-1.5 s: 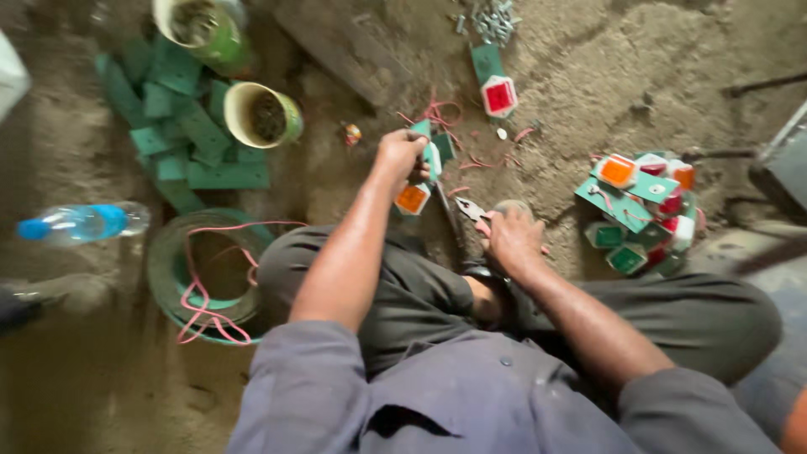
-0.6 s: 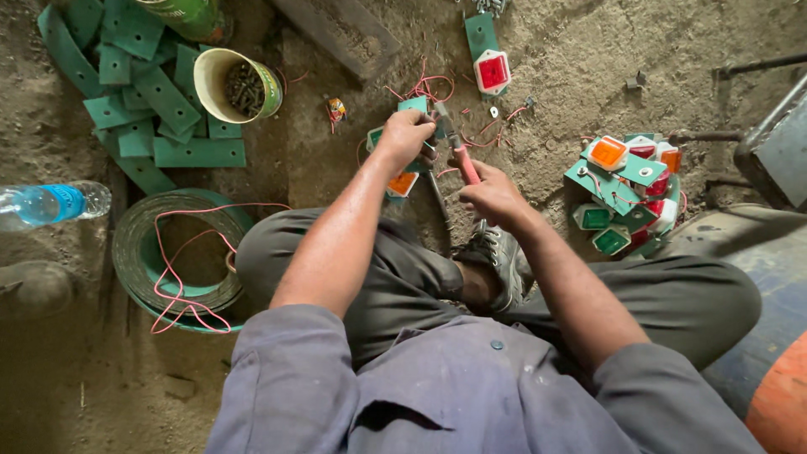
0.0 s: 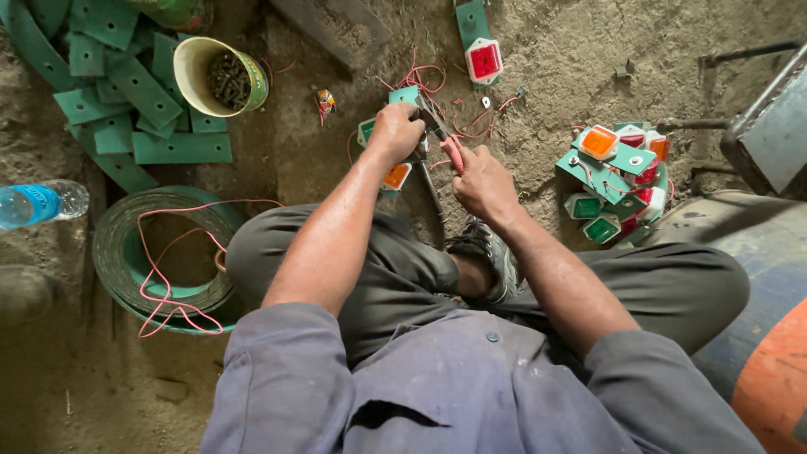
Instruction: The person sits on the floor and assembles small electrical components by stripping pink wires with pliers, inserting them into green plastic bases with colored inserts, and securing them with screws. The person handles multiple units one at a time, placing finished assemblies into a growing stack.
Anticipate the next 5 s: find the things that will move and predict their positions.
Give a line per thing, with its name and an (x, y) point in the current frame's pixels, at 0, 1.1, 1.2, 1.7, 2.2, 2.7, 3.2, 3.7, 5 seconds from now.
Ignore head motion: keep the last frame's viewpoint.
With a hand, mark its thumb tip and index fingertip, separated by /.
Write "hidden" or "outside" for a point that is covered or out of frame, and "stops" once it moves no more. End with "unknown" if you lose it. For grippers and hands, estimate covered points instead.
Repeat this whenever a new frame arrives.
pink-handled pliers: (444, 139) (429, 152) (430, 147) (464, 140) (451, 127) (323, 262) (311, 283) outside (512, 140)
green lamp on green plate: (405, 101) (406, 96) (407, 90) (408, 120) stops
left hand: (419, 124)/(422, 125) (411, 89)/(411, 100) (410, 83)/(414, 96) (418, 108)/(418, 109) (417, 93)/(414, 92) (422, 89)/(422, 98) (414, 88)/(422, 94) (418, 90)/(424, 95) (427, 109)/(429, 115)
right hand: (459, 173)/(449, 142) (433, 161)/(417, 151) (435, 156)/(412, 139) (471, 171)/(450, 153) (452, 178)/(441, 165) (383, 268)/(359, 256) (380, 282)/(347, 267) (618, 80)/(650, 42) (497, 185)/(487, 162)

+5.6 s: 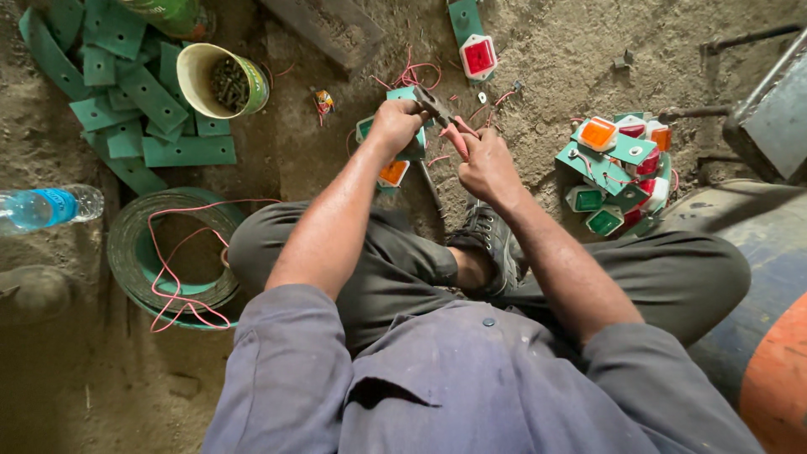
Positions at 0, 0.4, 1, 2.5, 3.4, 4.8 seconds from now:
pink-handled pliers: (448, 124) (446, 126) (445, 128) (453, 160) (477, 172) (467, 178)
green lamp on green plate: (405, 106) (404, 104) (401, 99) (337, 97) (360, 117) (360, 117)
green lamp on green plate: (364, 129) (364, 129) (364, 129) (364, 129) (399, 141) (407, 154)
left hand: (427, 113)/(431, 115) (423, 119)/(429, 114) (426, 113)/(429, 116) (359, 107)/(353, 106) (361, 96)/(361, 91) (394, 122)/(400, 115)
right hand: (464, 150)/(448, 127) (458, 145)/(454, 124) (460, 149)/(444, 128) (445, 177)/(461, 153) (426, 164)/(426, 157) (480, 165)/(486, 144)

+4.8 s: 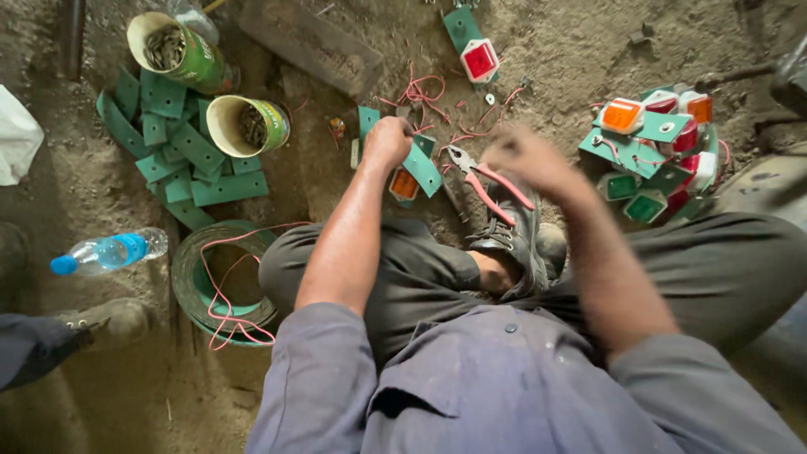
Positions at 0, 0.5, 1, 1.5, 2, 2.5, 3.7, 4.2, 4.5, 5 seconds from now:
pink-handled pliers: (482, 180) (470, 166) (460, 170) (445, 158) (442, 155) (437, 167) (451, 136) (442, 139) (442, 139) (429, 159)
green lamp on green plate: (421, 165) (424, 171) (427, 172) (432, 175) (437, 175) (428, 152) (422, 135) (424, 135) (420, 137) (396, 153)
left hand: (409, 136)/(414, 128) (422, 141)/(423, 134) (427, 134)/(426, 134) (426, 138)/(430, 140) (415, 140)/(421, 142) (417, 118)/(416, 125) (429, 119)/(433, 114) (428, 126)/(431, 126) (429, 123)/(425, 123) (416, 106)/(414, 112)
right hand: (491, 166)/(498, 144) (473, 175)/(485, 172) (462, 193)/(449, 181) (450, 189)/(448, 171) (433, 182)/(429, 155) (439, 183)/(427, 178) (470, 173)/(452, 141) (462, 174)/(447, 141) (456, 162)/(454, 159) (440, 171)/(414, 156)

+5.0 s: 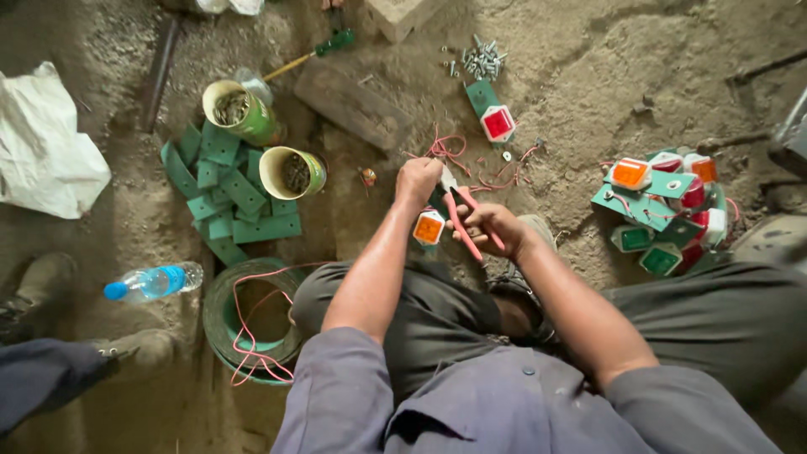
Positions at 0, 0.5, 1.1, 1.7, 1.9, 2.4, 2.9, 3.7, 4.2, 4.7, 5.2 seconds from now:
pink-handled pliers: (459, 206) (498, 195) (514, 211) (514, 211) (514, 211) (514, 211) (514, 211) (514, 211) (510, 203) (517, 197) (496, 216)
green lamp on green plate: (438, 198) (446, 198) (431, 185) (423, 183) (434, 181) stops
orange lamp on green plate: (429, 228) (429, 228) (429, 228) (476, 208) (475, 180) (457, 183) (460, 182) (457, 224) (448, 229) (448, 227) (459, 227)
left hand: (443, 161)/(442, 166) (417, 161)/(417, 171) (401, 153)/(398, 153) (409, 153)/(402, 142) (427, 169)/(440, 141) (434, 166)/(429, 148) (440, 184)/(442, 175) (443, 198)/(439, 212) (443, 207)/(444, 209) (449, 201)/(452, 199) (463, 195)/(465, 199)
right hand: (465, 218)/(441, 204) (491, 211)/(481, 198) (462, 204)/(462, 187) (506, 184)/(507, 166) (517, 182)/(506, 174) (480, 191)/(478, 204) (472, 182)/(471, 195) (467, 223)/(464, 234) (495, 234)/(500, 206) (508, 214)/(522, 216) (493, 247)/(493, 244)

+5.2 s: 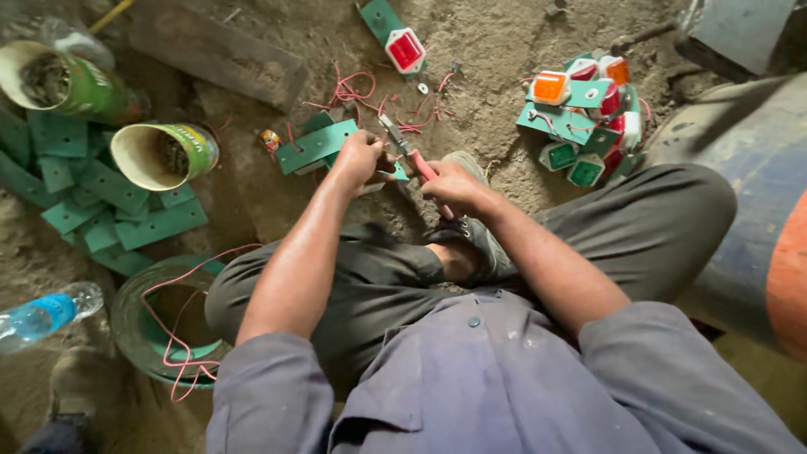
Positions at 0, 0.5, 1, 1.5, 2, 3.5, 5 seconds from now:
pink-handled pliers: (416, 161) (409, 158) (401, 154) (395, 159) (414, 148) (791, 433) (429, 173)
orange lamp on green plate: (385, 177) (385, 159) (384, 159) (366, 121) (377, 147) (386, 146) (416, 171)
left hand: (383, 140)/(387, 144) (381, 144)/(382, 146) (378, 140)/(383, 143) (351, 116)/(355, 128) (377, 129)/(384, 129) (391, 147)/(393, 142) (412, 159)/(418, 157)
right hand: (424, 192)/(424, 188) (424, 190)/(411, 170) (420, 178)/(408, 156) (414, 172)/(393, 161) (433, 188)/(423, 178) outside (453, 195)/(433, 165)

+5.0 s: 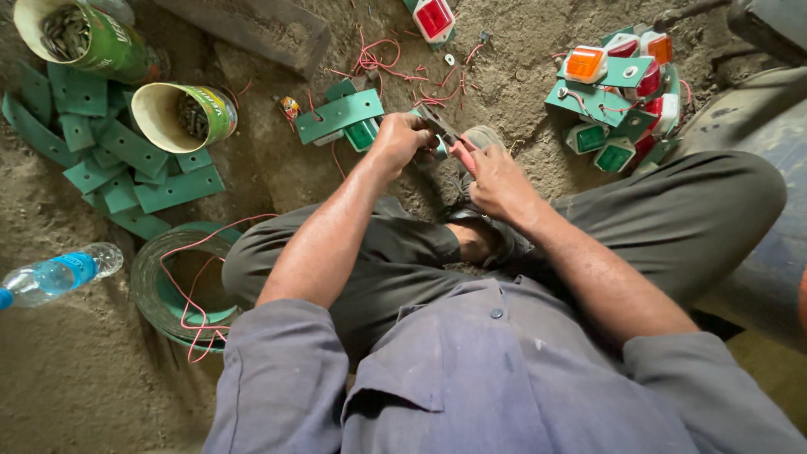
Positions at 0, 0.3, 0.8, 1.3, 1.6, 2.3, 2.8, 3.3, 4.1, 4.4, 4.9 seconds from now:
pink-handled pliers: (455, 145) (458, 136) (445, 156) (484, 132) (484, 127) (472, 133) (482, 121) (473, 135) (476, 132) (478, 131) (482, 130)
orange lamp on green plate: (436, 146) (433, 141) (416, 152) (363, 191) (305, 185) hidden hidden hidden hidden hidden hidden
red lamp on green plate: (431, 18) (431, 18) (431, 18) (431, 18) (431, 18) (434, 1) (444, 124) (439, 129) (442, 143) (451, 136) (449, 131)
left hand: (434, 133)/(440, 132) (433, 127)/(437, 126) (409, 116)/(407, 127) (373, 167)/(369, 166) (360, 164)/(356, 162) (446, 26)/outside (425, 110)/(436, 107) (438, 123)/(434, 114) (435, 143)/(422, 129) (441, 136)/(439, 132) (436, 119)/(434, 120)
right hand: (475, 173)/(456, 140) (472, 157)/(470, 138) (464, 178)/(439, 166) (483, 169)/(480, 158) (491, 162)/(485, 140) (479, 148)/(481, 132) (491, 156)/(487, 145) (485, 163)/(479, 127) (485, 162)/(482, 122) (486, 162)/(482, 123) (478, 172)/(482, 167)

